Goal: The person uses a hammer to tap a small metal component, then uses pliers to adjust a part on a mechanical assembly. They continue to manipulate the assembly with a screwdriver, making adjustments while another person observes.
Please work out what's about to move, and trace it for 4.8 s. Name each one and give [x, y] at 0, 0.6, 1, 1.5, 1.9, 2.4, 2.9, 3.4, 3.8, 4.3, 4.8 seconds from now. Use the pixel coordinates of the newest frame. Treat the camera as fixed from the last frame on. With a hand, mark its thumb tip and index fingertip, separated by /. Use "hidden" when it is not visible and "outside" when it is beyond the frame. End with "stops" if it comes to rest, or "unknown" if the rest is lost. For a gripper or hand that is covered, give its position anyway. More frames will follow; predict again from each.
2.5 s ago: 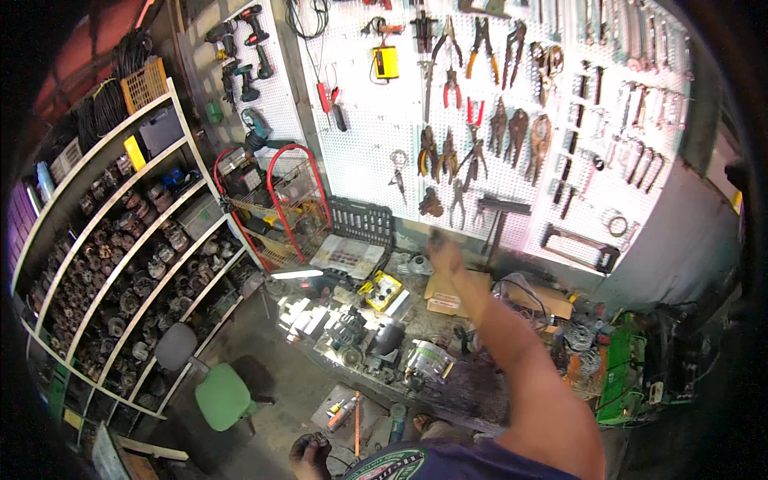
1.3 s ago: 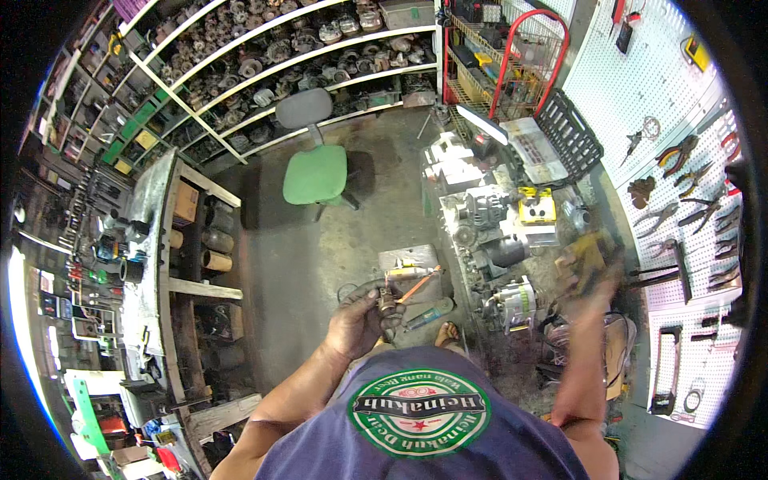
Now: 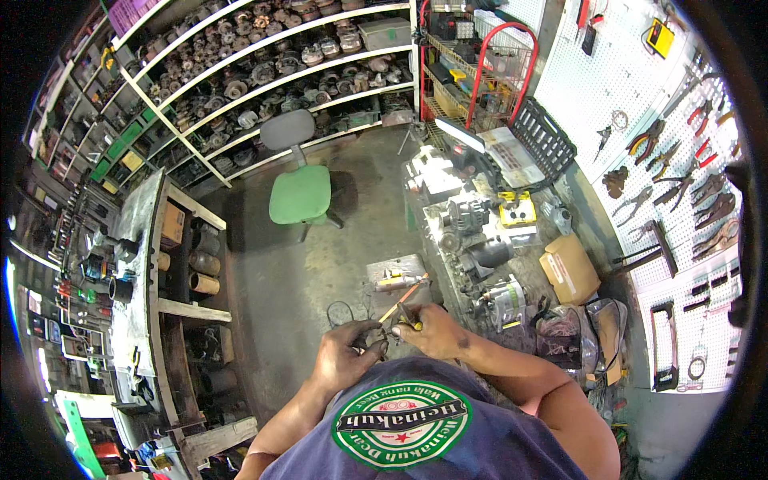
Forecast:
small brass component with copper wires: [371, 341] [363, 316] [350, 308] [347, 306] [355, 315] [354, 313] [356, 313] [356, 312] [349, 310] [352, 311] [356, 323]
yellow-handled combination pliers: [409, 318] [432, 318] [418, 303] [399, 299] [405, 301] [407, 303] [403, 304] [406, 307] [401, 306] [402, 301] [408, 309]
left hand: [380, 344]/[375, 323] [367, 322]/[367, 303] [347, 315]/[350, 294] [356, 314]/[348, 290] [357, 321]/[365, 306] [339, 312]/[360, 299] [352, 318]/[359, 296] [360, 321]/[361, 295] [354, 318]/[356, 292] [347, 317]/[357, 292] [348, 324]/[362, 307]
right hand: [394, 328]/[396, 322] [416, 297]/[414, 302] [416, 318]/[422, 283] [411, 320]/[412, 300] [422, 316]/[420, 298] [416, 327]/[417, 306] [423, 323]/[425, 306] [425, 329]/[427, 311] [415, 330]/[418, 312] [421, 324]/[421, 304] [422, 328]/[431, 312]

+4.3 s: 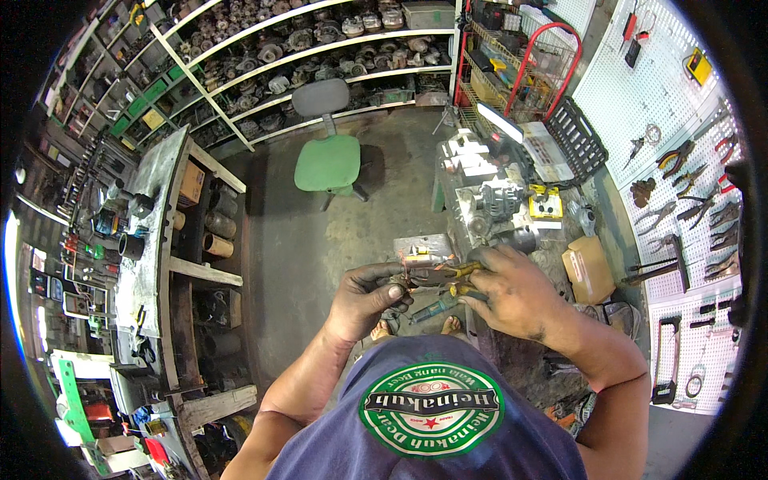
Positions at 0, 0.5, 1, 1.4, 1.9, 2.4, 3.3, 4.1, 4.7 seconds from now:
small brass component with copper wires: [401, 284] [405, 297] [410, 299] [411, 298] [411, 292] [403, 278] [416, 300] [410, 290] [410, 290]
yellow-handled combination pliers: [454, 278] [458, 287] [457, 283] [460, 286] [460, 295] [467, 270] [462, 292] stops
left hand: [398, 290]/[406, 265] [399, 297]/[411, 281] [400, 293]/[414, 279] [408, 295]/[418, 285] [403, 288]/[417, 277] [391, 279]/[405, 266] [409, 307]/[423, 296] [410, 294]/[419, 280] [412, 293]/[421, 281]
right hand: [470, 303]/[473, 284] [470, 308]/[480, 293] [479, 304]/[476, 284] [487, 294]/[490, 285] [464, 317]/[469, 298] [474, 301]/[480, 283] [470, 320]/[476, 304] [480, 314]/[487, 293] [479, 308]/[487, 290]

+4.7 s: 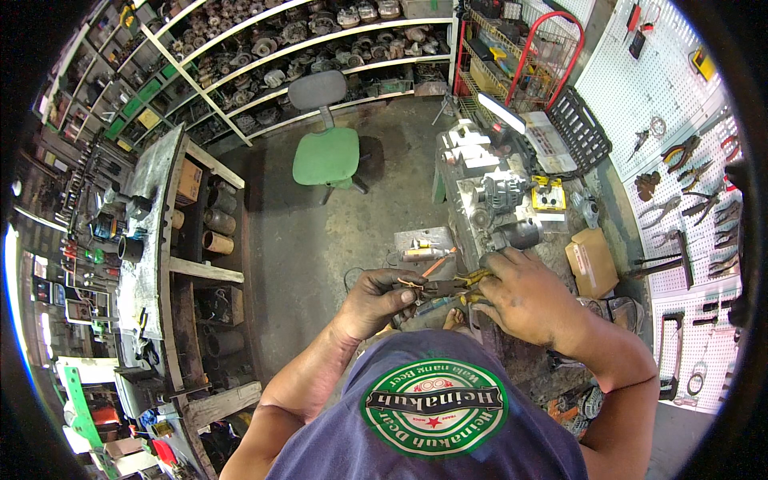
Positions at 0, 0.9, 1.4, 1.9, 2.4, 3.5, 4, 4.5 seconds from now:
small brass component with copper wires: [412, 292] [407, 290] [401, 283] [407, 291] [408, 288] [391, 285] [370, 306] [275, 355]
yellow-handled combination pliers: [463, 288] [467, 278] [458, 291] [459, 296] [472, 279] [488, 278] [454, 298] [373, 317]
left hand: [413, 295]/[422, 282] [408, 301]/[413, 275] [409, 296]/[397, 273] [412, 298]/[405, 283] [417, 301]/[401, 277] [395, 300]/[380, 276] [368, 318]/[356, 297] [270, 356]/[269, 343]
right hand: [482, 310]/[490, 291] [470, 305]/[477, 286] [467, 317]/[475, 296] [470, 327]/[480, 308] [463, 311]/[476, 305] [476, 269]/[483, 272] [446, 306]/[459, 311] [365, 327]/[377, 324]

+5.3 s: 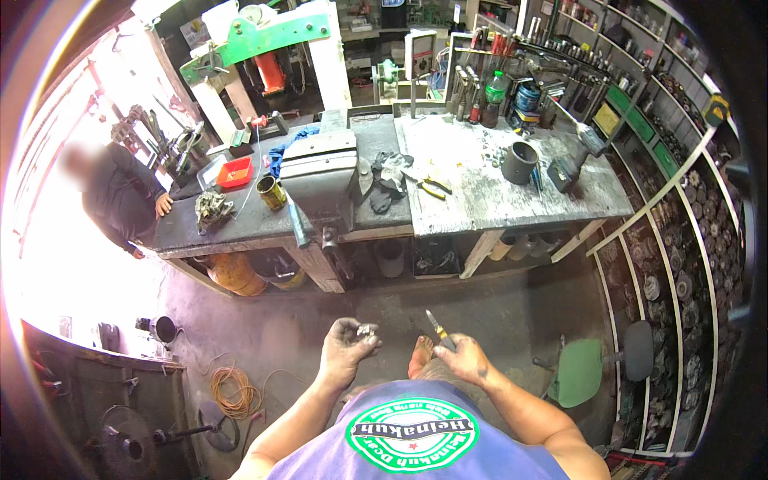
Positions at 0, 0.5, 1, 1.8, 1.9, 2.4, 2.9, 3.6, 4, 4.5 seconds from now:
small brass component with copper wires: [366, 332] [387, 232] [390, 189] [401, 185] [402, 185] [401, 180] [399, 174] [407, 178] stops
yellow-handled combination pliers: [443, 335] [434, 233] [427, 188] [435, 185] [435, 187] [433, 186] [436, 166] stops
left hand: [372, 339]/[362, 321] [393, 241]/[386, 223] [396, 200]/[383, 183] [410, 192]/[399, 172] [408, 192]/[402, 172] [404, 188]/[402, 169] [402, 183]/[399, 164] [399, 187]/[408, 166] stops
right hand: [436, 350]/[443, 351] [440, 253]/[441, 236] [443, 204]/[442, 187] [443, 194]/[446, 189] [444, 198]/[444, 189] [437, 195]/[446, 196] [458, 175]/[448, 160] [453, 162]/[444, 150] [454, 162]/[448, 153] [455, 161]/[451, 152]

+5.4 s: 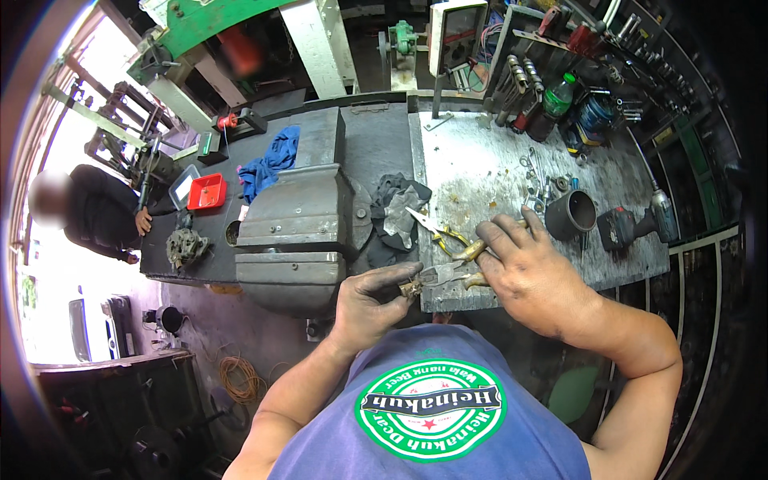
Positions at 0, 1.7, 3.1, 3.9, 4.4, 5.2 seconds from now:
small brass component with copper wires: [410, 288] [391, 273] [408, 283] [419, 289] [417, 283] [403, 267]
yellow-handled combination pliers: [463, 268] [463, 222] stops
stained light gray rag: [401, 215] [408, 303] [446, 287] [450, 299] [452, 293] [421, 295]
left hand: [409, 297]/[413, 269] [400, 286]/[390, 260] [401, 295]/[403, 266] [406, 295]/[412, 270] [405, 291]/[410, 268] [406, 277]/[401, 259]
right hand: [495, 279]/[490, 257] [400, 268]/[387, 254] [443, 260]/[416, 248] [445, 280]/[417, 256] [449, 272]/[425, 252] [419, 273]/[407, 262]

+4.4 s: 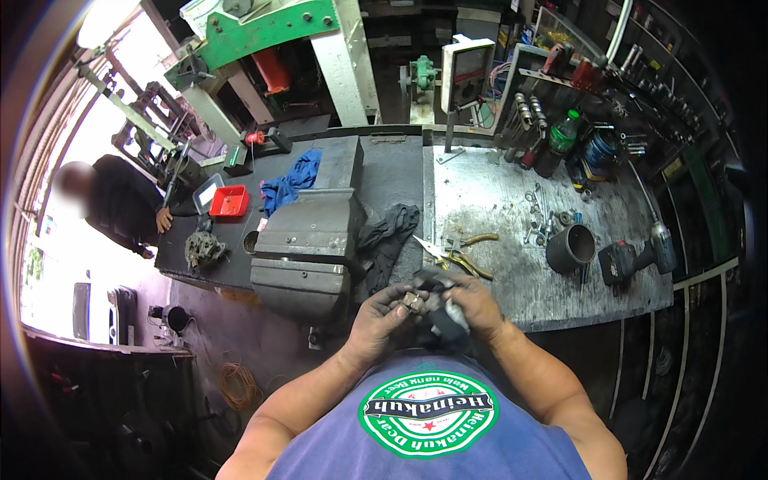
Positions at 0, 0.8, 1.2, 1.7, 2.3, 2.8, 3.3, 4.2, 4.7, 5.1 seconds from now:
small brass component with copper wires: [414, 301] [404, 287] [378, 295] [380, 314] [405, 308] [406, 318] [406, 319] [365, 364] [253, 430] [234, 429]
stained light gray rag: [445, 312] [416, 311] [411, 259] [414, 262] [414, 262] [414, 262] [414, 262] hidden hidden hidden
small thin screwdriver: hidden hidden hidden hidden hidden hidden [621, 96] [384, 354] [252, 430] [231, 430]
left hand: [402, 307]/[410, 287] [405, 296]/[403, 280] [375, 296]/[373, 277] [384, 317]/[382, 308] [411, 313]/[409, 306] [408, 322]/[406, 313] [408, 324]/[406, 314] [377, 379]/[359, 362] [257, 441]/[250, 425] [241, 439]/[230, 426]
right hand: [445, 293]/[425, 274] [417, 292]/[407, 281] [417, 269]/[419, 232] [615, 112]/[621, 109] [611, 109]/[609, 105] [617, 105]/[614, 102] [623, 94]/[624, 93] [395, 359]/[386, 352] [264, 431]/[246, 430] [243, 432]/[226, 430]

